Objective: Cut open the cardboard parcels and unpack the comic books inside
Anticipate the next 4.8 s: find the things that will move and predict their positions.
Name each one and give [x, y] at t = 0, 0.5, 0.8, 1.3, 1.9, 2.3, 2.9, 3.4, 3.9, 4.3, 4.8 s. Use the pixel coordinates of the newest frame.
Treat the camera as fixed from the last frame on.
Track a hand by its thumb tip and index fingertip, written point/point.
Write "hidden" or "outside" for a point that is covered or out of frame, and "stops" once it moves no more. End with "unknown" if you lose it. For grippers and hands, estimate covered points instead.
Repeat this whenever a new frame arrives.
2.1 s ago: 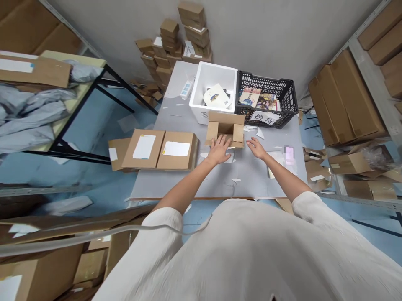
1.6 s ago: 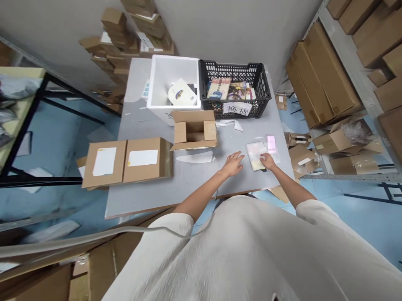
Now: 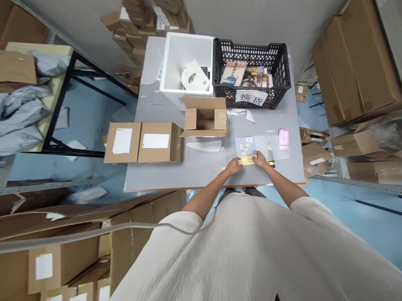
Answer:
blue and yellow comic book: [246, 150] [245, 151] [245, 151] [246, 151] [244, 151] [246, 152] [246, 153] [250, 150] [256, 145] [250, 142] [250, 146]
translucent white wrapping sleeve: [246, 148] [245, 148] [245, 150] [246, 148] [239, 150] [236, 148] [231, 150] [233, 148] [238, 150] [236, 139] [241, 121]
left hand: [241, 165]/[240, 159] [242, 171]/[242, 162] [241, 171]/[242, 163] [239, 165]/[240, 158] [237, 157]/[239, 151] [230, 157]/[234, 155] [232, 161]/[236, 157] [236, 160]/[236, 155] [232, 158]/[235, 155] [230, 149]/[231, 146] [234, 133]/[235, 131]
right hand: [252, 157]/[254, 151] [254, 156]/[254, 154] [255, 156]/[255, 156] [256, 153]/[254, 153] [239, 155]/[239, 156] [253, 155]/[252, 153] [252, 155]/[254, 154] [255, 151]/[256, 149] [261, 146]/[262, 144] [258, 144]/[257, 142] [240, 146]/[241, 139]

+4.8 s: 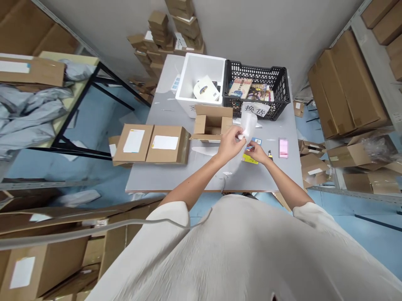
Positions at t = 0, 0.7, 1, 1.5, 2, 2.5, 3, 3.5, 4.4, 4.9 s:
translucent white wrapping sleeve: [247, 127] [233, 108] [215, 111] [220, 123] [213, 126] stops
left hand: [240, 138]/[241, 136] [228, 123]/[223, 114] [209, 117]/[208, 113] [214, 131]/[216, 127] [208, 132]/[210, 126] [217, 133]/[221, 127] [246, 149]/[251, 145] [245, 159]/[247, 153] [245, 160]/[242, 157] [244, 152]/[245, 150]
right hand: [243, 151]/[244, 145] [229, 110]/[227, 107] [220, 116]/[222, 109] [218, 134]/[214, 125] [217, 132]/[213, 125] [228, 134]/[223, 130] [258, 143]/[255, 141] [256, 157]/[255, 153] [256, 158]/[258, 157] [265, 145]/[261, 150]

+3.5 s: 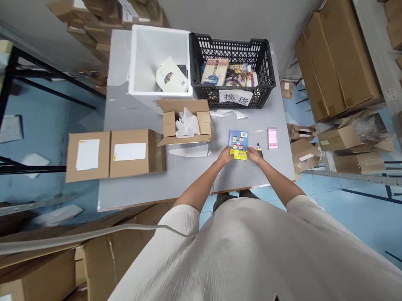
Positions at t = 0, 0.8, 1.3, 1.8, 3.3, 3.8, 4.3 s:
left hand: [232, 156]/[234, 148] [233, 156]/[230, 152] [231, 148]/[231, 145] unknown
right hand: [244, 152]/[243, 147] [245, 153]/[246, 150] [252, 138]/[249, 144] [249, 148]/[248, 151] [236, 157]/[234, 154] [248, 160]/[246, 158] [243, 160]/[244, 154]

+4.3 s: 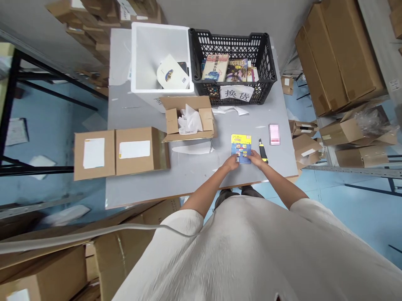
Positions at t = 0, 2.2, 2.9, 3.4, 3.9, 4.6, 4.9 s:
blue and yellow comic book: [241, 149] [237, 152] [242, 121] [212, 111] [187, 93] [172, 72] [172, 72]
left hand: [241, 163]/[240, 155] [235, 165]/[231, 157] [232, 141]/[227, 129] [199, 133]/[193, 124] [166, 110]/[161, 105] [172, 120]/[170, 112] [173, 126]/[172, 121]
right hand: [246, 156]/[246, 151] [244, 159]/[245, 157] [248, 140]/[250, 137] [215, 128]/[218, 126] [184, 105]/[189, 103] [193, 110]/[194, 105] [205, 115]/[207, 112]

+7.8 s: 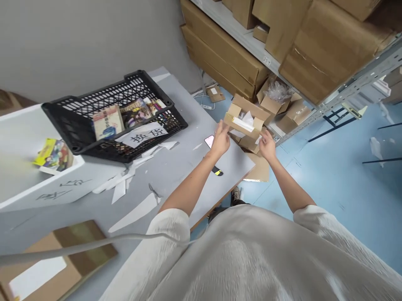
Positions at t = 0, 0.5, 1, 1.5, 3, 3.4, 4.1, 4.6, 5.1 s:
open cardboard box: [246, 118] [257, 143] stops
small cardboard parcel with white label: [50, 268] [50, 268] [50, 268] [50, 268] [74, 257] [79, 257] [127, 204] [169, 180] [171, 180]
left hand: [229, 137]/[231, 126] [229, 145]/[233, 137] [223, 153]/[224, 143] [182, 182]/[179, 170] [86, 283]/[71, 274] [93, 281]/[81, 272] [136, 226]/[130, 217] [172, 201]/[169, 194] [177, 203]/[180, 195]
right hand: [258, 140]/[257, 133] [251, 144]/[248, 141] [238, 148]/[235, 146] [198, 166]/[193, 165] [105, 258]/[100, 256] [101, 259]/[106, 252] [144, 211]/[152, 208] [186, 187]/[188, 188] [181, 173]/[176, 167]

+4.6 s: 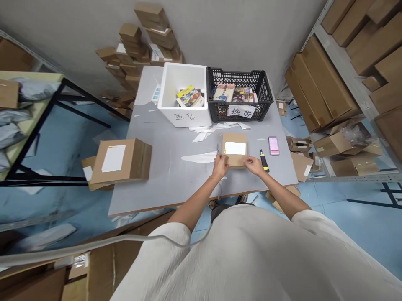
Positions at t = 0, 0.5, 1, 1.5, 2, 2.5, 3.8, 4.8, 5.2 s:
left hand: [227, 165]/[228, 159] [231, 168]/[234, 164] [230, 168]/[233, 166] [224, 160]/[228, 157] [218, 162]/[222, 156] [220, 155]/[221, 149] [219, 150]/[214, 147] [223, 153]/[221, 140] [221, 146]/[219, 144]
right hand: [244, 161]/[244, 163] [242, 150]/[241, 144] [240, 147]/[240, 140] [244, 153]/[251, 149] [242, 159]/[248, 156] [244, 153]/[246, 150] [251, 147]/[253, 145] [249, 151]/[251, 139] [247, 149]/[250, 142]

